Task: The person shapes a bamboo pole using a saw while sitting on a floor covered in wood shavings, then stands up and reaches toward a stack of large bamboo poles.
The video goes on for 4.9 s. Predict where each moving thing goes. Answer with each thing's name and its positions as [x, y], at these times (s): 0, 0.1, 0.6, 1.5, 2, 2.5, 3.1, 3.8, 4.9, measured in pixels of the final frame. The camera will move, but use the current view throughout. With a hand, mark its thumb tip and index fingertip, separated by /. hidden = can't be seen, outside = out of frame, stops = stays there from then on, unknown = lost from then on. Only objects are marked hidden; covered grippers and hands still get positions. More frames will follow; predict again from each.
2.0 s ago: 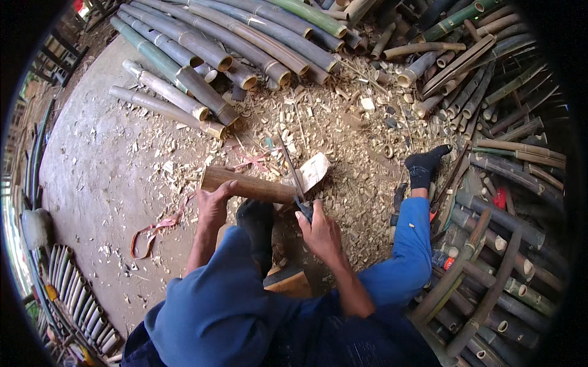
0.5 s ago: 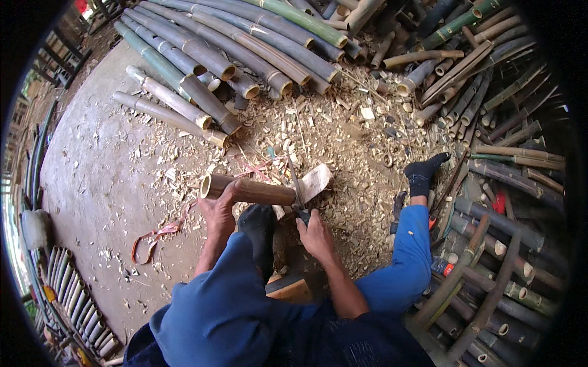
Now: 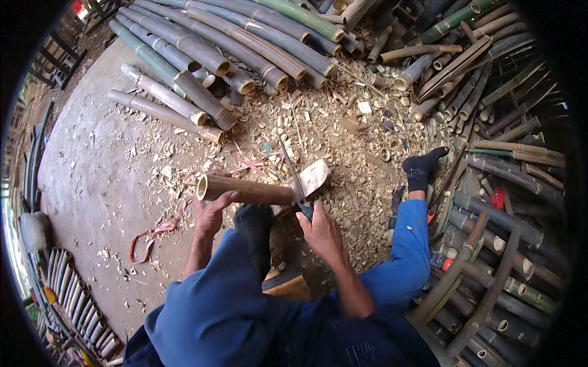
short brown bamboo tube: [246, 191] [248, 192] [247, 188] [249, 193] [256, 167] [241, 152] [241, 188] [254, 183] [254, 185]
machete with dark handle: [295, 179] [303, 170] [309, 173] [306, 168] [299, 186] [317, 186] [306, 186] [298, 187] [303, 171]
left hand: [239, 194]/[227, 175] [236, 197]/[225, 178] [237, 182]/[222, 175] [230, 196]/[219, 178] [271, 193]/[254, 170] [217, 163]/[203, 150] [220, 172]/[217, 168] [232, 166]/[224, 164] [232, 172]/[224, 167]

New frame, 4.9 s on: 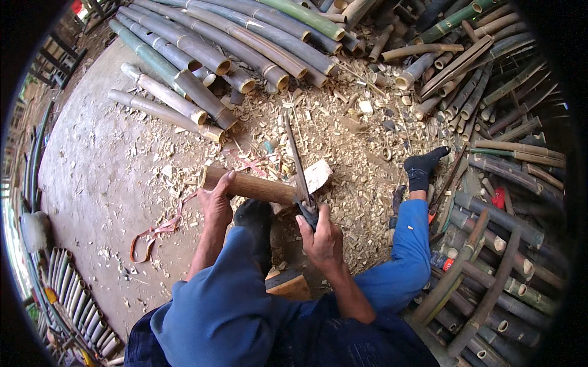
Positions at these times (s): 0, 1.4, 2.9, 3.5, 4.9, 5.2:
machete with dark handle: [300, 172] [295, 183] [300, 167] [296, 187] [295, 181] [298, 193]
left hand: [229, 174]/[221, 169] [229, 183]/[224, 175] [226, 179]/[213, 172] [235, 186]/[224, 173] [234, 191]/[221, 176] [238, 194]/[224, 174]

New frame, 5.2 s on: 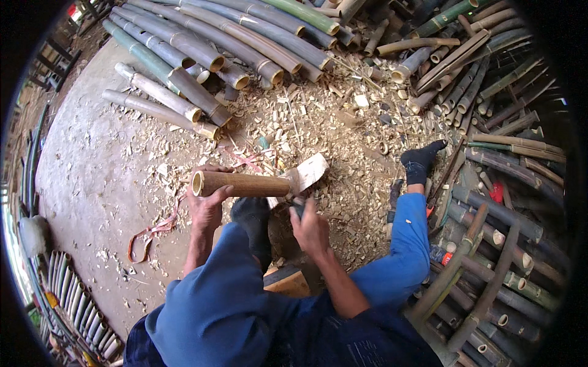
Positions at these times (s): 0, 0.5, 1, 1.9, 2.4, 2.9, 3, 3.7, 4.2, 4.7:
short brown bamboo tube: [243, 184] [244, 184] [191, 137] [157, 139] [157, 139] [157, 139] [157, 139] [157, 139] [157, 139] hidden
machete with dark handle: [294, 188] [295, 186] [293, 178] [317, 202] [378, 235] [435, 330] [439, 340] [423, 250] stops
left hand: [234, 190]/[219, 170] [241, 195]/[227, 165] [192, 124]/[186, 132] [218, 162]/[209, 159] [269, 224]/[277, 223] [272, 250]/[278, 248] [266, 236]/[271, 234] [379, 32]/[382, 40] [427, 157]/[423, 147] [423, 156]/[415, 155]
right hand: [297, 212]/[311, 207] [296, 211]/[309, 205] [294, 213]/[305, 208] [308, 223]/[323, 209] [350, 248]/[359, 235] [399, 323]/[380, 311] [404, 335]/[393, 316] [402, 250]/[407, 260] [394, 258]/[404, 265] [380, 264]/[393, 263]

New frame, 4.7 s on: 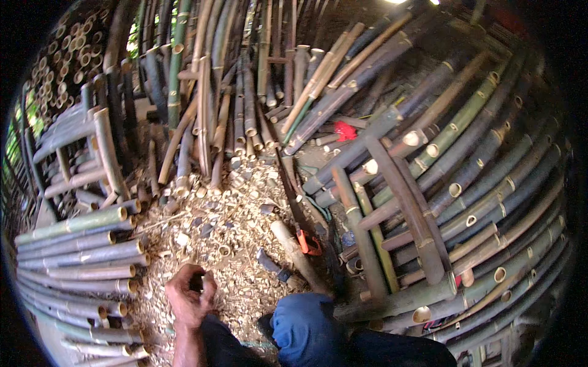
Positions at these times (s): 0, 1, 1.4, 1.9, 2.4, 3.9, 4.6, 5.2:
thick tan bamboo piece: [300, 257] [300, 257] [300, 257] [300, 257] [294, 256] [300, 294] [322, 185] [275, 146]
left hand: [205, 274]/[202, 278] [163, 268]/[160, 268] [206, 302]/[197, 300] [210, 313]/[200, 308] [208, 328]/[199, 319] outside [363, 197]/[341, 190] [291, 143]/[275, 144]
right hand: [316, 304]/[327, 288] [350, 314]/[348, 288] [370, 317]/[365, 290] [319, 321]/[326, 290] [300, 277]/[301, 275] [302, 324]/[288, 336] [376, 258]/[371, 255] [362, 190]/[373, 194]

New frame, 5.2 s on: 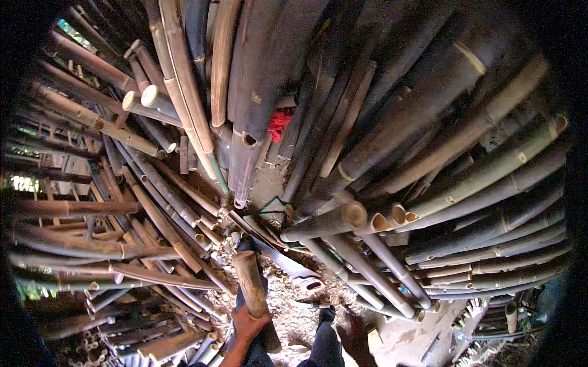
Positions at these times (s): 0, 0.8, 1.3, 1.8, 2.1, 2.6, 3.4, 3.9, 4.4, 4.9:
thick tan bamboo piece: [256, 300] [229, 281] [234, 271] [224, 271] [221, 271] [221, 269] [220, 264] [221, 272] [228, 294] [230, 299]
slender dark gray bamboo pole: hidden [308, 155] [318, 135] [305, 139] [304, 148] [304, 141] [288, 135] [281, 227] [315, 338] [331, 362]
left hand: [272, 315]/[256, 303] [241, 292]/[227, 284] [243, 293]/[230, 279] [237, 293]/[219, 280] [235, 290]/[217, 280] [235, 287]/[219, 278] [233, 282]/[218, 272] [237, 289]/[218, 277] [246, 305]/[228, 297] [250, 309]/[233, 302]
right hand: [339, 328]/[348, 318] [267, 197]/[274, 197] [299, 157]/[315, 154] [309, 166]/[301, 155] [306, 173]/[306, 163] [286, 160]/[298, 158] [272, 157]/[292, 149] [268, 260]/[283, 252] outside/[337, 358] [317, 354]/[323, 353]

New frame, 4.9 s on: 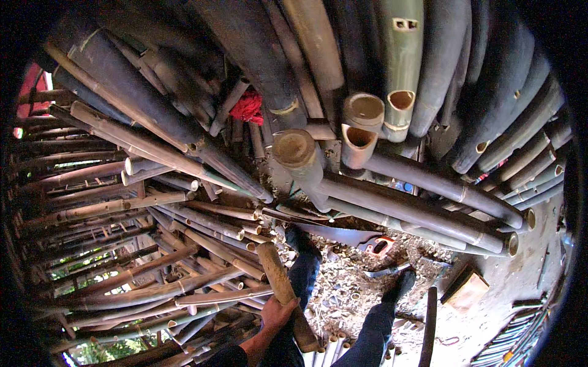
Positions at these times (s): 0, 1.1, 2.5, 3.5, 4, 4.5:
thick tan bamboo piece: [286, 295] [284, 294] [285, 289] [262, 259] [260, 258] [253, 253]
slender dark gray bamboo pole: [429, 332] [414, 349] hidden hidden hidden hidden
left hand: [298, 301]/[284, 298] [296, 300]/[278, 294] [294, 294]/[281, 292] [277, 277]/[268, 277] [270, 277]/[262, 275] [264, 270]/[256, 269]
right hand: [414, 326]/[421, 322] [401, 269]/[405, 269] [382, 298]/[383, 300] [307, 120]/[314, 112] [265, 77]/[275, 65] [257, 79]/[269, 65]

